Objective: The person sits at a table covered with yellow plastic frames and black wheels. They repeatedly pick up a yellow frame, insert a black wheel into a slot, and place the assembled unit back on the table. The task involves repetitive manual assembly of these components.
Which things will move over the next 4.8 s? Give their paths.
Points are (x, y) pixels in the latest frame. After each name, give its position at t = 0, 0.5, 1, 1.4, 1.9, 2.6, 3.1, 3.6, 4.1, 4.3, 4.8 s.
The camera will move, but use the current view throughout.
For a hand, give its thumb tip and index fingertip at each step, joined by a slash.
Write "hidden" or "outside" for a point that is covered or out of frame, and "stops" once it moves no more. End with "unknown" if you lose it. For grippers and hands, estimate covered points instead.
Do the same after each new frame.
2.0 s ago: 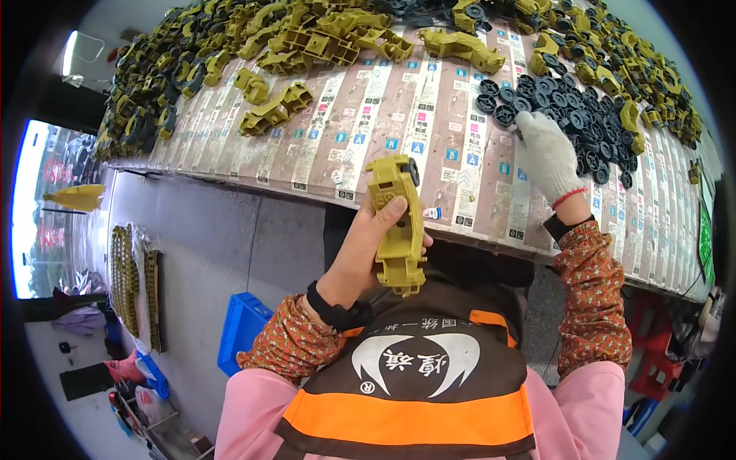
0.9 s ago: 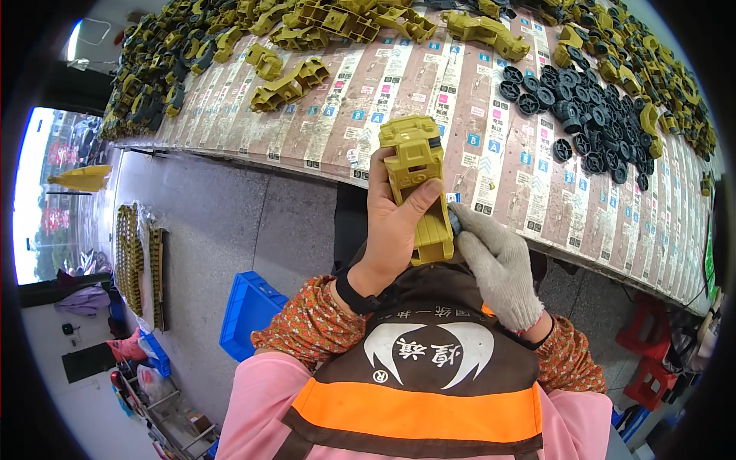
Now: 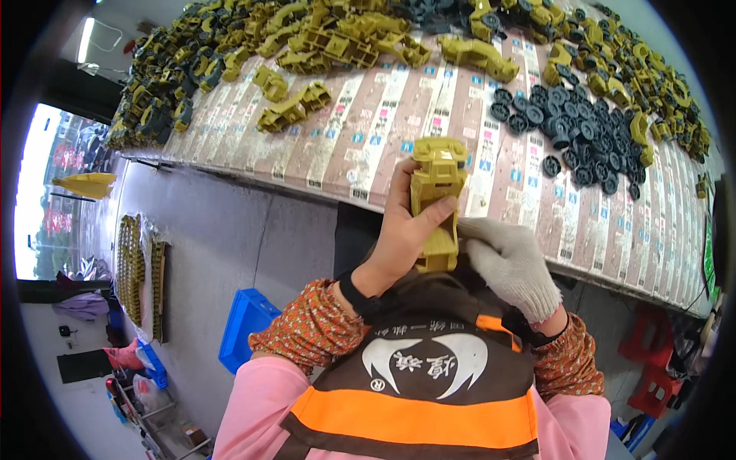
yellow plastic car frame: (437, 205) (465, 205) (421, 201) (418, 223) (433, 234) (440, 239) (417, 220) (402, 207) (400, 203) (404, 201) (435, 170)
black wheel: (551, 166) (551, 166) (551, 166) (551, 171) (470, 194) (467, 227) (436, 184) (408, 164) (405, 161) (413, 170) hidden
black wheel: (517, 123) (517, 123) (517, 123) (517, 123) (517, 123) (517, 123) (513, 121) (470, 192) (445, 238) (447, 248) hidden
left hand: (454, 206)/(433, 167) (410, 202)/(435, 165) (406, 176)/(420, 156) (418, 196)/(428, 185) (445, 221)/(427, 179) (456, 245)/(435, 183) (428, 200)/(413, 165) (401, 179)/(392, 165) (411, 183)/(375, 150) (420, 190)/(367, 147) (444, 182)/(399, 132)
right hand: (480, 244)/(465, 212) (511, 206)/(503, 193) (560, 171)/(562, 162) (552, 171)/(559, 157) (472, 204)/(474, 191) (472, 232)/(474, 213) (516, 124)/(519, 120) (477, 200)/(473, 185) (454, 257)/(449, 227) (454, 263)/(445, 233) (439, 233)/(461, 195)

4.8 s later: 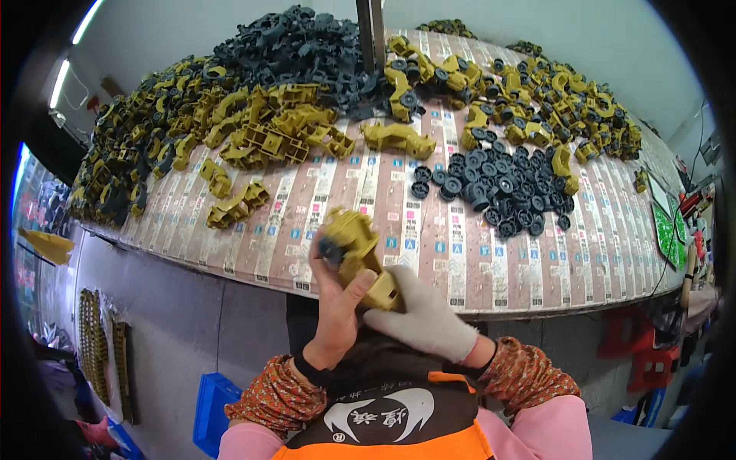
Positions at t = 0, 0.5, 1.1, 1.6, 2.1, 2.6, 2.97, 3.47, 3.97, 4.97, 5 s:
yellow plastic car frame: (238, 206) (238, 206) (256, 213) (343, 245) (360, 280) (349, 290) (362, 309) (372, 327) stops
black wheel: hidden hidden hidden hidden (450, 189) (453, 191) (399, 270) (392, 284) (396, 286) (392, 290) (391, 291)
left hand: (368, 271)/(327, 230) (298, 235)/(291, 219) (255, 219)/(248, 201) (338, 263)/(335, 217) (359, 306)/(358, 258) (358, 293)/(342, 249) (360, 289)/(364, 269) (380, 313)/(364, 284) (383, 315)/(359, 279) (387, 323)/(359, 281) (387, 323)/(359, 281)
right hand: (372, 313)/(389, 275) (540, 103)/(531, 105) (495, 237)/(490, 225) (450, 190)/(447, 179) (463, 194)/(457, 184) (460, 195)/(458, 185) (404, 280)/(398, 249) (397, 295)/(393, 265) (398, 297)/(396, 271) (402, 311)/(397, 276) (403, 314)/(397, 277)

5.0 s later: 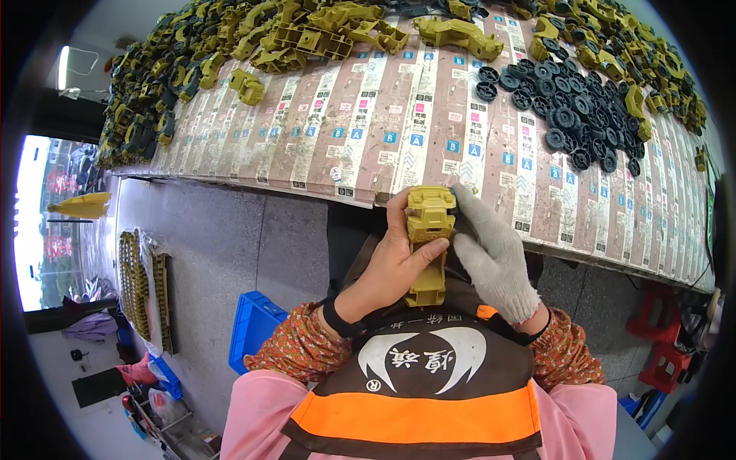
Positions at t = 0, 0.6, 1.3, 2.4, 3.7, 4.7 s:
yellow plastic car frame: (429, 244) (446, 233) (406, 207) (434, 206) (422, 191) (445, 223)
black wheel: (453, 204) (470, 198) (412, 148) (454, 147) hidden hidden
black wheel: (555, 139) (555, 139) (495, 206) hidden hidden hidden
black wheel: (580, 160) (580, 160) (580, 160) (580, 160) (579, 159) (477, 191)
left hand: (443, 243)/(415, 190) (459, 231)/(440, 179) (408, 183)/(411, 170) (450, 215)/(421, 175) (426, 181)/(426, 159) (464, 226)/(433, 171)
right hand: (465, 234)/(461, 188) (526, 168)/(516, 154) (500, 222)/(491, 193) (459, 276)/(448, 219) (585, 162)/(592, 158) (482, 211)/(482, 177)

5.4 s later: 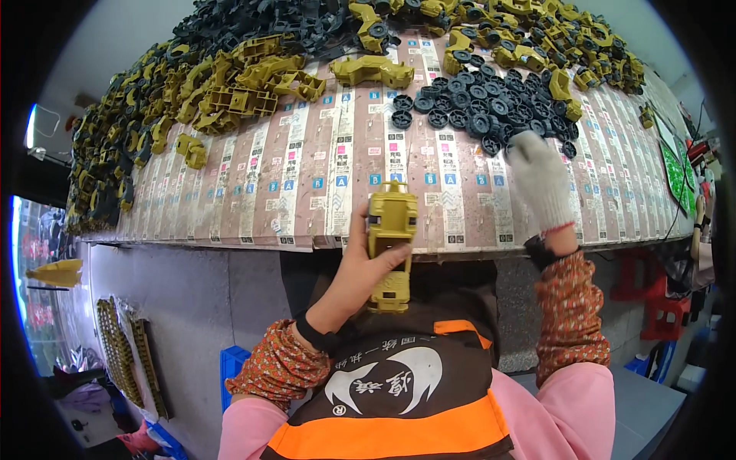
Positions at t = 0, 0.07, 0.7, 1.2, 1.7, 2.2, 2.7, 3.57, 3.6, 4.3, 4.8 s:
yellow plastic car frame: (391, 245) (386, 242) (375, 236) (349, 226) (349, 227) (375, 155) hidden hidden hidden hidden hidden
yellow plastic car frame: (371, 70) (371, 70) (371, 70) (371, 70) (371, 70) (371, 70) (371, 70) (363, 110) (360, 112) (320, 187) (308, 198)
yellow car frame with wheels: (562, 93) (562, 93) (562, 93) (562, 93) (562, 93) (562, 93) (562, 93) (562, 93) (562, 93) (554, 80) (561, 54)
black wheel: (412, 220) (406, 216) (385, 191) (347, 182) hidden hidden hidden hidden hidden hidden hidden
black wheel: hidden (541, 135) (419, 205) (400, 247) hidden hidden hidden hidden hidden hidden hidden
left hand: (410, 250)/(384, 204) (403, 245)/(377, 202) (378, 219)/(380, 206) (349, 208)/(350, 198) (367, 225)/(328, 194) (368, 204)/(332, 158) (367, 129)/(366, 99) (354, 116)/(351, 104) (352, 119)/(351, 110) (320, 194)/(323, 180) (312, 206)/(315, 193)
right hand: (512, 153)/(514, 150) (527, 141)/(533, 140) (428, 206)/(422, 191) (406, 256)/(401, 233) (402, 279)/(391, 248) (380, 202)/(394, 182) (528, 11)/(531, 12) (562, 134)/(568, 126) (558, 133)/(564, 124) (541, 89)/(552, 82) (561, 55)/(564, 58)

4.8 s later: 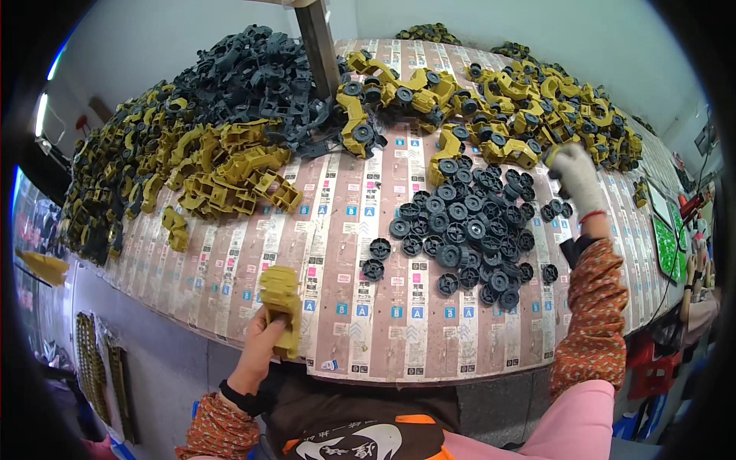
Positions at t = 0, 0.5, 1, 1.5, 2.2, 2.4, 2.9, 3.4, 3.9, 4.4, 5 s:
yellow plastic car frame: (281, 308) (268, 309) (262, 311) (270, 310) (276, 309) (280, 310) (277, 304) (269, 351) (283, 372) (297, 388) (319, 398)
yellow car frame with wheels: (446, 155) (446, 155) (446, 155) (446, 155) (446, 155) (446, 155) (446, 155) (437, 156) (413, 187) stops
black wheel: hidden hidden hidden hidden hidden hidden hidden hidden (375, 337) (341, 354) (335, 362)
pile of black wheels: (469, 230) (469, 230) (470, 232) (455, 240) (442, 251) (439, 255) (427, 282) stops
left hand: (283, 318)/(288, 303) (271, 318)/(274, 301) (266, 319)/(269, 304) (271, 319)/(277, 304) (280, 318)/(285, 304) (284, 318)/(290, 304) (281, 313)/(284, 294) (267, 350)/(285, 332) (281, 370)/(293, 341) (289, 372)/(304, 355) (329, 393)/(314, 360)
right hand: (555, 155)/(559, 154) (563, 189)/(562, 182) (514, 208)/(515, 194) (490, 218)/(486, 195) (462, 171)/(466, 154) (463, 190)/(460, 172) (447, 205)/(441, 195) (428, 189)/(433, 184) (385, 333)/(384, 321) (348, 366)/(342, 338) (343, 379)/(338, 346)

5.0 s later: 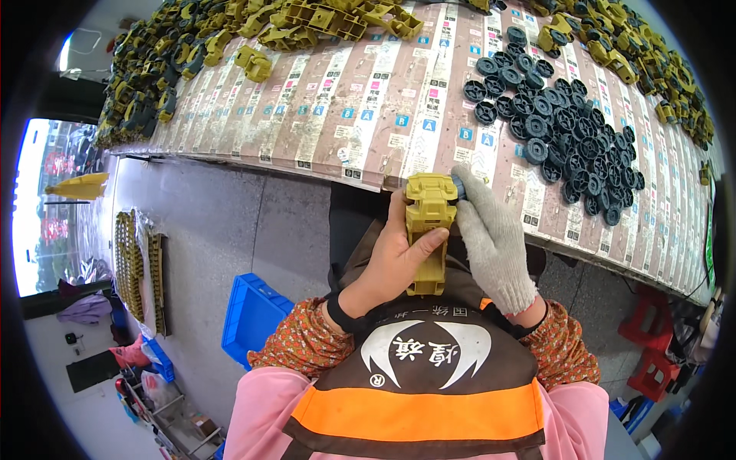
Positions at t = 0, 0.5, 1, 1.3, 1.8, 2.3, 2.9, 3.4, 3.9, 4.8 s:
yellow plastic car frame: (429, 232) (452, 239) (423, 213) (418, 208) (403, 194) (407, 195) (405, 195) (407, 194) (417, 204) (449, 254)
black wheel: (458, 187) (448, 173) (438, 158) (426, 151) (402, 137) (406, 136) (404, 138) (407, 141) (430, 154) hidden
black wheel: hidden hidden (534, 144) (534, 144) (467, 199) (453, 219) (453, 218) (452, 218) hidden hidden
left hand: (443, 227)/(424, 190) (464, 243)/(447, 199) (433, 192)/(433, 181) (423, 185)/(425, 179) (405, 177)/(409, 164) (412, 182)/(404, 159) (409, 184)/(401, 161) (413, 186)/(400, 161) (426, 203)/(405, 167) (451, 241)/(465, 215)
right hand: (464, 210)/(463, 170) (490, 224)/(483, 185) (536, 153)/(538, 137) (537, 150)/(538, 135) (479, 207)/(474, 191) (460, 233)/(455, 206) (466, 234)/(457, 215) (464, 231)/(459, 214) (466, 253)/(458, 228) (509, 253)/(509, 208)

